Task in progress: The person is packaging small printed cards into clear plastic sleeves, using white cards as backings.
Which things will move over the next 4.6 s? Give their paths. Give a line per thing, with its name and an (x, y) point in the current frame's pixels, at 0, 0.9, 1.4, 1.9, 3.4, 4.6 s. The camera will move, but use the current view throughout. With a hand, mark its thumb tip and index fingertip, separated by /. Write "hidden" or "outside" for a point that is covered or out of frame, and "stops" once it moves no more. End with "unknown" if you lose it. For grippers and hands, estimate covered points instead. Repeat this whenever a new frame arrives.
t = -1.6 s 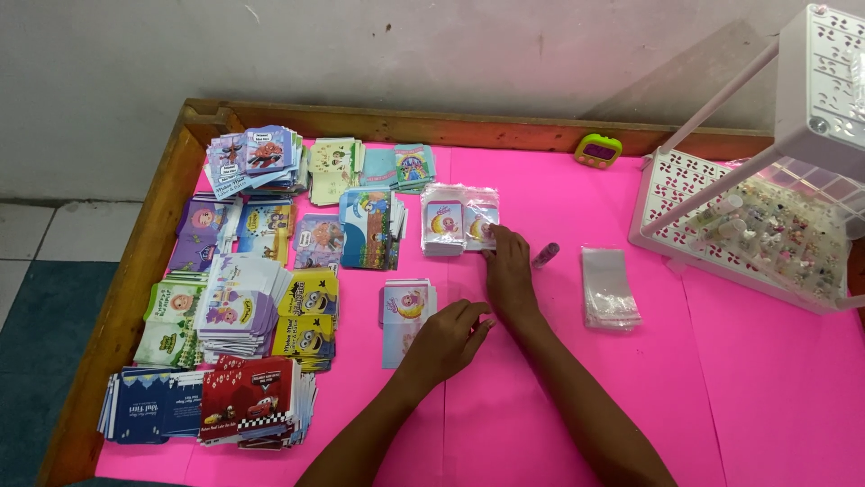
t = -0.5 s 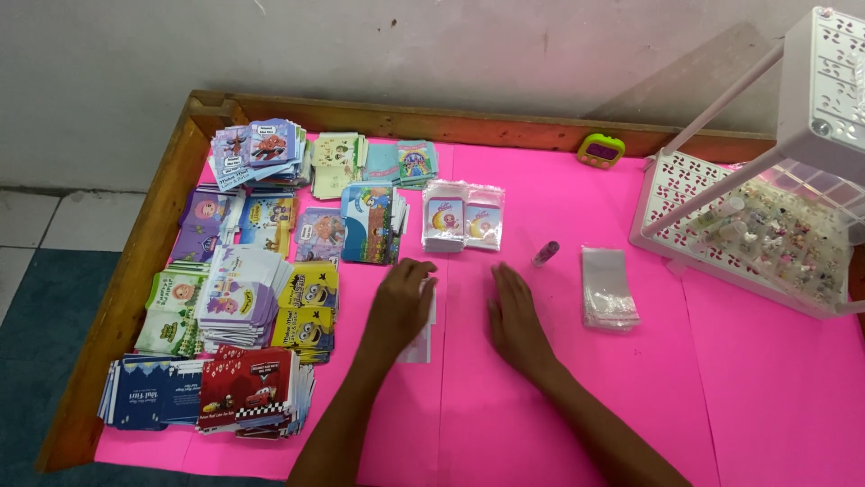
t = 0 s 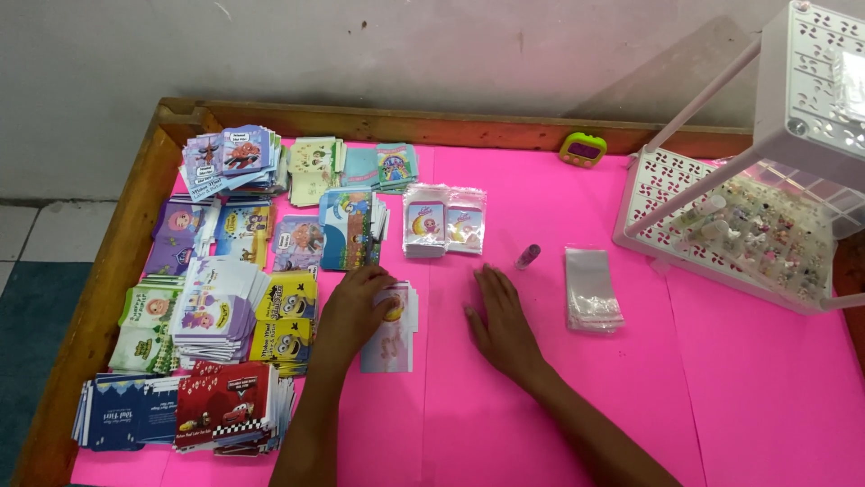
moon-print card with white back: (388, 329) (391, 330) (400, 344) (405, 336) (474, 312) (470, 311)
purple glue stick: (527, 257) (527, 257) (527, 257) (527, 257) (514, 342) (505, 317)
left hand: (392, 299)/(395, 283) (397, 304)/(395, 279) (413, 312)/(406, 296) (413, 290)/(402, 270) (474, 340)/(486, 319) (474, 358)/(477, 319)
right hand: (468, 306)/(476, 274) (461, 316)/(478, 277) (460, 315)/(477, 278) (461, 315)/(477, 277) (501, 346)/(509, 328) (494, 318)/(503, 311)

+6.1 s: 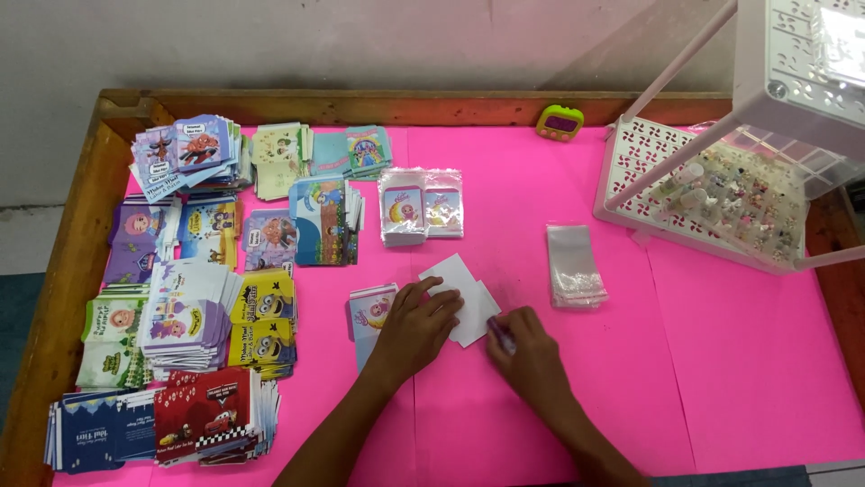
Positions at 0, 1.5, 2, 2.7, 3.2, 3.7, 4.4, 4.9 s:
purple glue stick: (501, 334) (478, 355) (484, 344) (487, 297) (486, 322) (485, 348) (491, 306) (488, 342)
right hand: (490, 335)/(497, 327) (463, 358)/(466, 349) (473, 347)/(479, 337) (479, 300)/(486, 294) (486, 340)/(491, 340) (476, 349)/(480, 343) (483, 310)/(490, 302) (481, 341)/(487, 335)

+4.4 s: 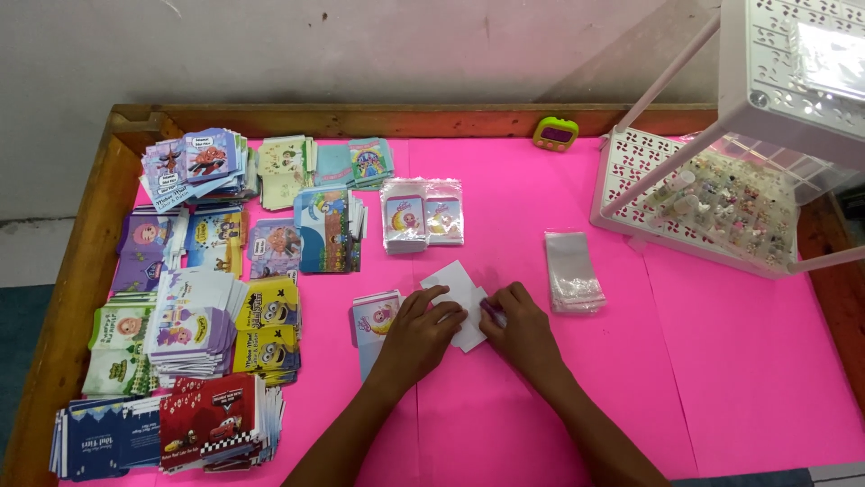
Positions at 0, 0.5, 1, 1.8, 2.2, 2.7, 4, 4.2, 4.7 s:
purple glue stick: (492, 311) (489, 346) (487, 347) (497, 312) (502, 327) (507, 333) (499, 315) (488, 348) (483, 356)
right hand: (484, 316)/(491, 308) (482, 346)/(488, 340) (477, 350)/(481, 343) (485, 311)/(493, 306) (493, 327)/(499, 320) (494, 335)/(498, 327) (488, 316)/(497, 310) (481, 347)/(486, 340) (473, 357)/(476, 349)

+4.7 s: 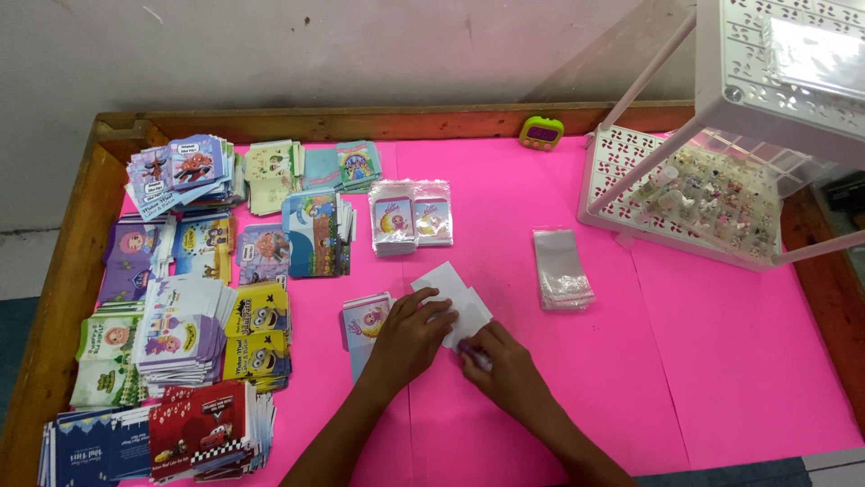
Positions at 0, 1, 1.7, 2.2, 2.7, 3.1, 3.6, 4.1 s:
moon-print card with white back: (450, 306) (449, 307) (451, 307) (448, 308) (448, 307) (451, 307) (467, 317) (467, 313)
purple glue stick: (474, 356) (490, 313) (481, 358) (481, 305) (490, 318) (489, 351) (508, 248) (507, 236)
left hand: (447, 324)/(454, 315) (447, 325)/(457, 316) (448, 326)/(457, 313) (448, 325)/(455, 312) (453, 331)/(456, 313) (451, 330)/(456, 312) (467, 370)/(470, 325) (454, 350)/(469, 324)
right hand: (464, 357)/(467, 349) (477, 314)/(487, 308) (468, 357)/(474, 350) (471, 307)/(478, 301) (482, 320)/(489, 312) (478, 358)/(477, 344) (499, 247)/(510, 236) (506, 267)/(545, 215)

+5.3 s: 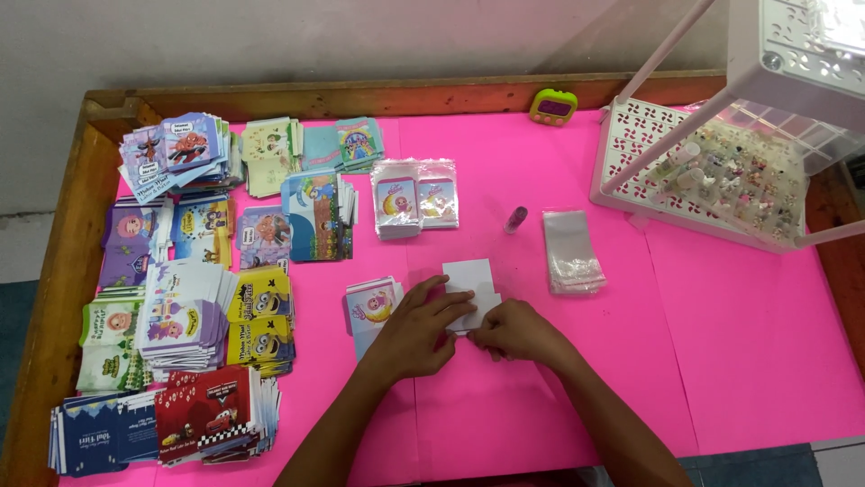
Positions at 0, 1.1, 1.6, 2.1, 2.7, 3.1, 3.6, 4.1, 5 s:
moon-print card with white back: (470, 296) (470, 298) (468, 297) (467, 297) (460, 318) stops
left hand: (450, 339)/(473, 309) (447, 339)/(471, 309) (449, 340)/(472, 309) (464, 340)/(473, 310) (483, 325)/(479, 289) (478, 324)/(472, 295) (480, 324)/(468, 297) (479, 323)/(472, 295) (478, 315)/(474, 284)
right hand: (473, 341)/(485, 350) (495, 337)/(504, 346) (464, 343)/(473, 352) (509, 306)/(519, 318) (490, 315)/(489, 288) (489, 319)/(491, 298) (464, 285)/(479, 302) (500, 296)/(510, 310) (488, 298)/(497, 290)

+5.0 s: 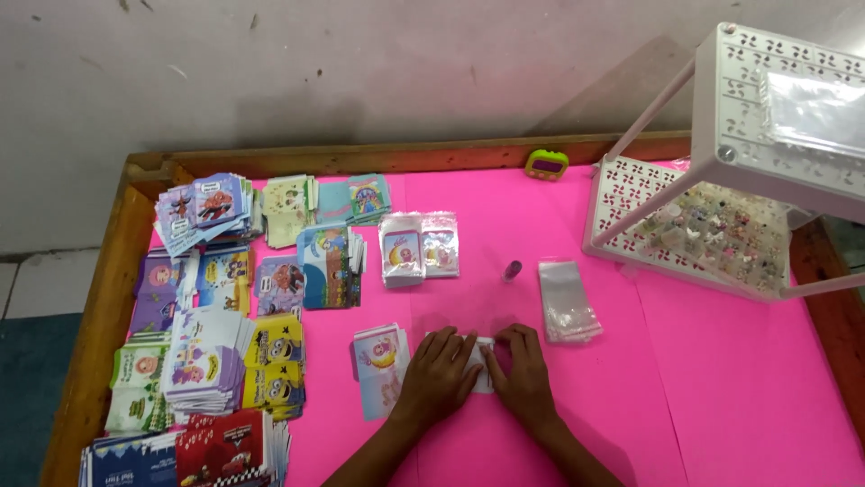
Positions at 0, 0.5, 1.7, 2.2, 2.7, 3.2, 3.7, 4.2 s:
moon-print card with white back: (462, 363) (465, 360) (473, 389) (482, 369) (479, 380) (472, 376) (451, 366) (457, 335)
left hand: (478, 364)/(474, 334) (479, 361)/(473, 332) (475, 346)/(474, 345) (468, 354)/(467, 352) (471, 357)/(467, 355) (474, 341)/(472, 334) (447, 327)/(449, 328) (428, 310)/(431, 309)
right hand: (487, 348)/(495, 341) (496, 346)/(496, 339) (483, 338)/(481, 339) (499, 326)/(493, 331) (490, 334)/(485, 338) (485, 341)/(481, 338) (490, 344)/(490, 344) (481, 350)/(472, 338)

